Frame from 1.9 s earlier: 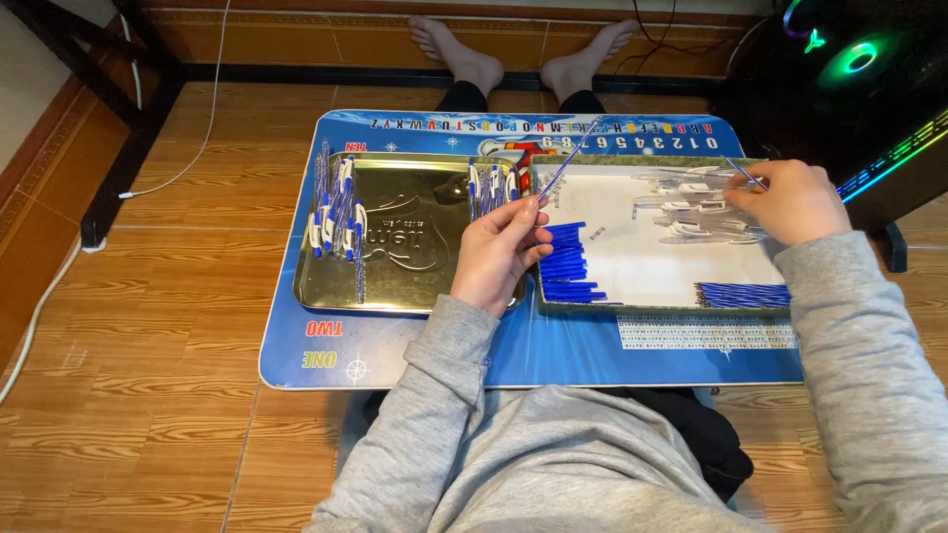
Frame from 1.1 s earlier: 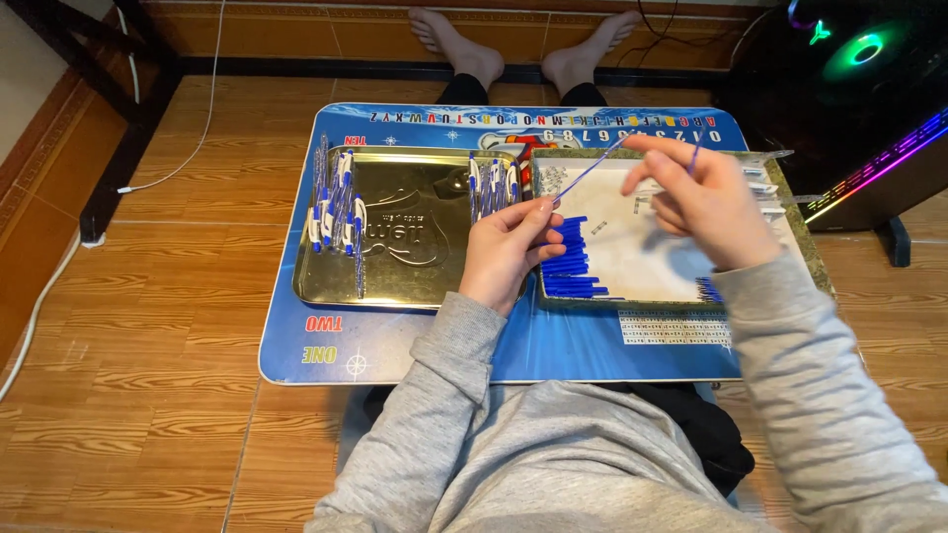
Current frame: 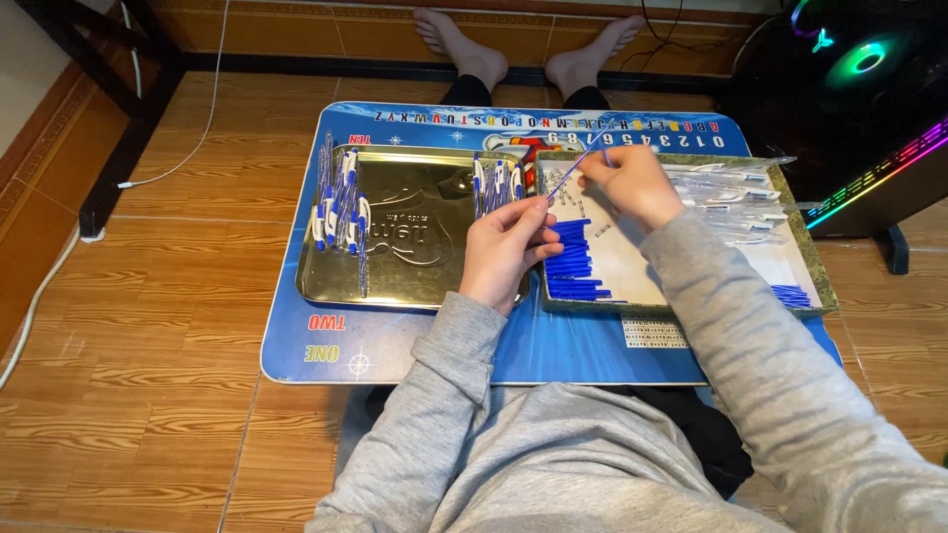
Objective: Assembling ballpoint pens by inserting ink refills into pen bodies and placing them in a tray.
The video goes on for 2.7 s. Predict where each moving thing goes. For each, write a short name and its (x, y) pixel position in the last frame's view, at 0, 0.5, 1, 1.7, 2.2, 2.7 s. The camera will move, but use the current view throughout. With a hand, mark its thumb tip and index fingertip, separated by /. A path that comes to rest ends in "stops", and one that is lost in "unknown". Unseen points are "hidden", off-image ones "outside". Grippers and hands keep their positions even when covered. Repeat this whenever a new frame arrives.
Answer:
blue ink refill: (604, 151) (673, 155) (756, 257) (764, 258) (762, 242) (755, 228)
blue ink refill: (578, 161) (667, 217) (746, 267) (735, 267) (727, 267) (727, 267)
clear pen body with white clip: hidden hidden hidden (477, 195) (474, 187) (472, 166)
left hand: (540, 203)/(546, 200) (560, 207)/(567, 196) (449, 199)/(449, 186) (471, 225)/(458, 204) (475, 217)/(471, 214) (459, 203)/(459, 168)
right hand: (579, 164)/(579, 175) (668, 175)/(662, 167) (747, 277)/(745, 268) (745, 276)/(751, 268) (739, 252)/(755, 237) (720, 229)/(713, 225)

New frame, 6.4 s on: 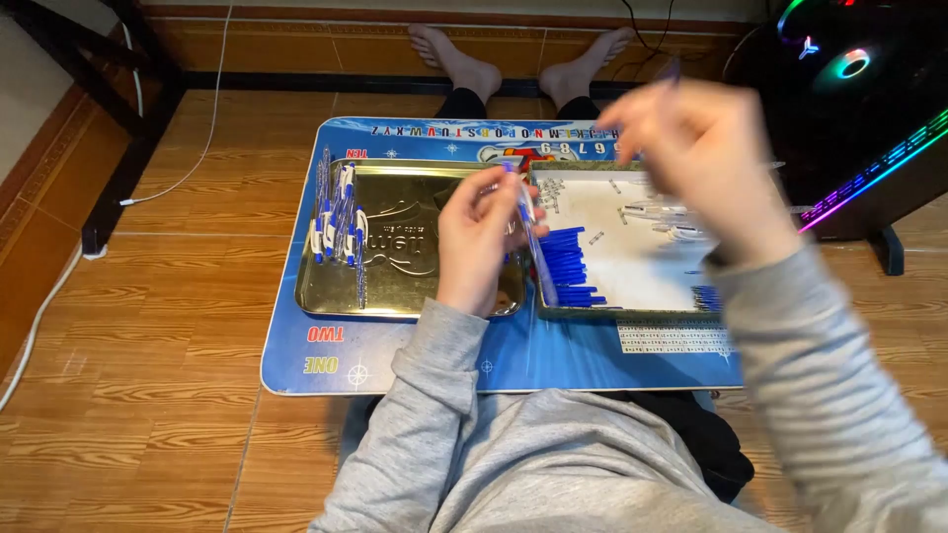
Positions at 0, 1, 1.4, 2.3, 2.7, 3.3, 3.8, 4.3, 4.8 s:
blue ink refill: (670, 80) (596, 242) (582, 248) (668, 162) (872, 76) (726, 183) (710, 192) (631, 153) (584, 160)
clear pen body with white clip: (530, 230) (531, 225) (520, 232) (620, 169) (790, 82) (709, 188) (697, 208) hidden hidden
blue ink refill: hidden hidden hidden (591, 188) (567, 187) (557, 174) (558, 176) (569, 185) (563, 177)
blue pen plunger: (510, 167) (579, 238) (565, 270) hidden hidden hidden hidden hidden hidden
left hand: (514, 184)/(513, 170) (528, 195)/(540, 194) (518, 190)/(525, 181) (546, 221)/(548, 211) (537, 223)/(543, 211) (530, 215)/(537, 205) (530, 215)/(536, 206) (545, 221)/(543, 212) (541, 220)/(539, 211)
right hand: (642, 98)/(630, 119) (588, 247)/(589, 236) (570, 278)/(571, 268) (622, 166)/(613, 156) (788, 84)/(776, 75) (705, 193)/(708, 179) (699, 210)/(701, 198) (597, 163)/(579, 157) (570, 182)/(566, 189)

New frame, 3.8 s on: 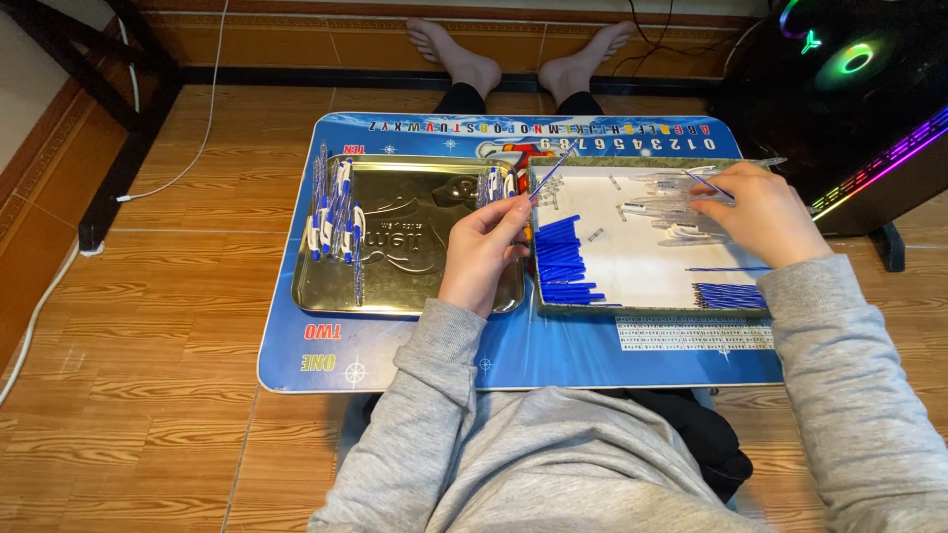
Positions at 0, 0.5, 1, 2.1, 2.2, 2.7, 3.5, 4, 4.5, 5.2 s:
blue ink refill: (709, 185) (629, 146) (581, 154) (639, 150) (671, 145) (733, 243) (728, 250) (732, 256) (735, 237) (746, 149)
blue ink refill: (554, 170) (566, 179) (559, 170) (583, 201) (627, 212) (734, 264) (724, 272) hidden hidden hidden
left hand: (526, 209)/(532, 200) (542, 215)/(539, 206) (538, 215)/(535, 205) (573, 229)/(570, 213) (573, 234)/(575, 216) (565, 238)/(577, 222) (428, 197)/(437, 185) (375, 220)/(359, 206) (374, 229)/(355, 223) (434, 165)/(419, 148)
right hand: (698, 204)/(700, 192) (594, 156)/(576, 150) (567, 175)/(564, 183) (592, 173)/(587, 153) (626, 177)/(625, 159) (729, 264)/(733, 254) (713, 265)/(729, 250) (718, 271)/(731, 262) (719, 251)/(729, 240) (709, 175)/(694, 190)

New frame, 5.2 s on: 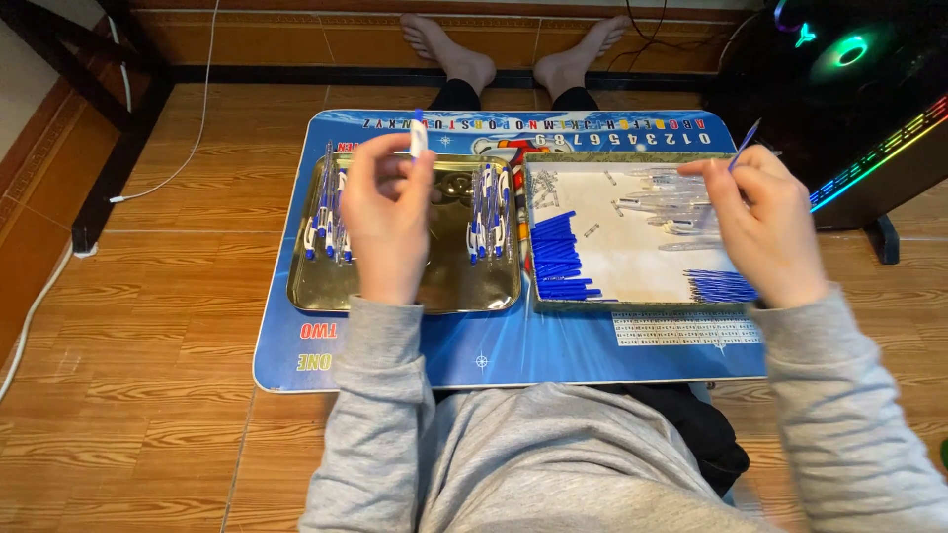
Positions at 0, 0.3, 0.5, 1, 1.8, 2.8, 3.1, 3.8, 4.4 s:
blue ink refill: (744, 145) (642, 202) (611, 212) (632, 182) (706, 147) (570, 249) (631, 205) (730, 108) (750, 164)
clear pen body with white clip: (418, 145) (507, 184) (540, 204) (557, 204) (596, 212) (540, 225) (539, 204) (680, 95) (720, 158)
blue ink refill: hidden hidden hidden hidden hidden hidden (550, 213) (562, 170) (572, 147)
blue pen plunger: (418, 114) (506, 142) (496, 143) (544, 145) (630, 182) (560, 266) hidden hidden hidden
left hand: (432, 162)/(417, 145) (505, 179)/(504, 167) (527, 177)/(525, 162) (569, 194)/(556, 168) (596, 227)/(595, 206) (539, 198)/(545, 186) (508, 188)/(489, 169) (519, 199)/(535, 187) (504, 192)/(519, 181)
right hand: (706, 172)/(691, 186) (604, 192)/(574, 187) (578, 198)/(548, 186) (615, 176)/(573, 174) (645, 158)/(616, 159) (560, 275)/(562, 264) (603, 213)/(569, 207) (666, 116)/(651, 100) (729, 171)/(731, 150)

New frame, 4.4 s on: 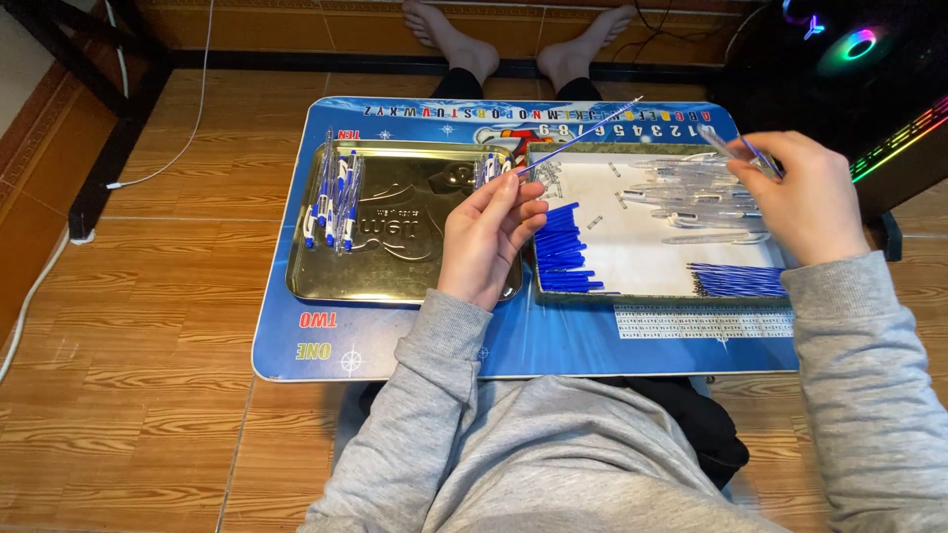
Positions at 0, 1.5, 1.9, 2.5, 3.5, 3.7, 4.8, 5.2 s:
blue ink refill: (760, 157) (668, 142) (622, 107) (554, 158) (703, 215) (716, 242) (750, 257) (751, 237)
blue ink refill: (579, 138) (587, 153) (546, 136) (536, 135) (715, 232) (716, 248) hidden hidden
blue and white ballpoint pen: hidden hidden hidden hidden hidden hidden (371, 201) (412, 212)
left hand: (509, 183)/(524, 172) (518, 185)/(527, 181) (486, 184)/(497, 180) (479, 185)/(487, 180) (423, 198)/(421, 185) (402, 216)/(390, 197) (374, 228)/(365, 208) (370, 195)/(360, 167)
right hand: (738, 164)/(740, 142) (636, 138)/(607, 134) (593, 124)/(580, 140) (539, 187)/(541, 193) (695, 226)/(698, 215) (709, 252)/(713, 238) (734, 274)/(739, 269) (735, 251)/(747, 244)

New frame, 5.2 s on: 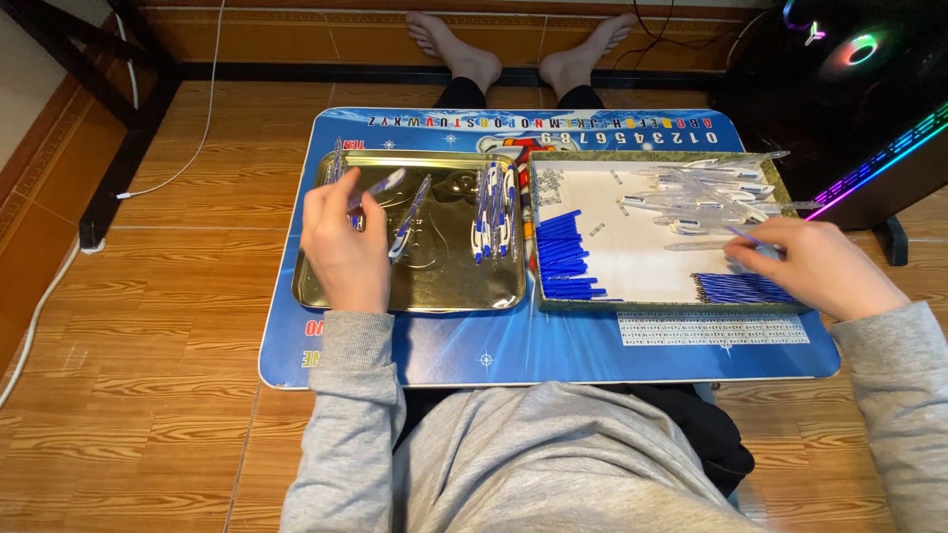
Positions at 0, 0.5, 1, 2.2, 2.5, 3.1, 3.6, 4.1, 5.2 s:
blue ink refill: (749, 240) (710, 154) (621, 174) (633, 180) (637, 146) (658, 126) (655, 128) (575, 237) (636, 187)
clear pen body with white clip: (373, 192) (622, 179) (574, 194) (561, 221) (560, 203) (570, 213) (576, 222) (558, 214) (565, 224)
blue pen plunger: (355, 222) (680, 148) (584, 161) (539, 158) (578, 163) (602, 170) (612, 173) (561, 264) hidden
left hand: (369, 201)/(359, 173) (561, 212)/(576, 202) (561, 212)/(568, 199) (553, 209)/(548, 198) (564, 214)/(552, 204) (563, 221)/(563, 218) (561, 223)/(571, 235) (543, 214)/(561, 223) (541, 214)/(533, 199)
right hand: (733, 254)/(746, 246) (650, 172)/(630, 161) (588, 190)/(577, 181) (606, 176)/(574, 183) (610, 188)/(582, 164) (621, 147)/(598, 151) (636, 144)/(617, 150) (564, 266)/(559, 251) (627, 200)/(601, 192)

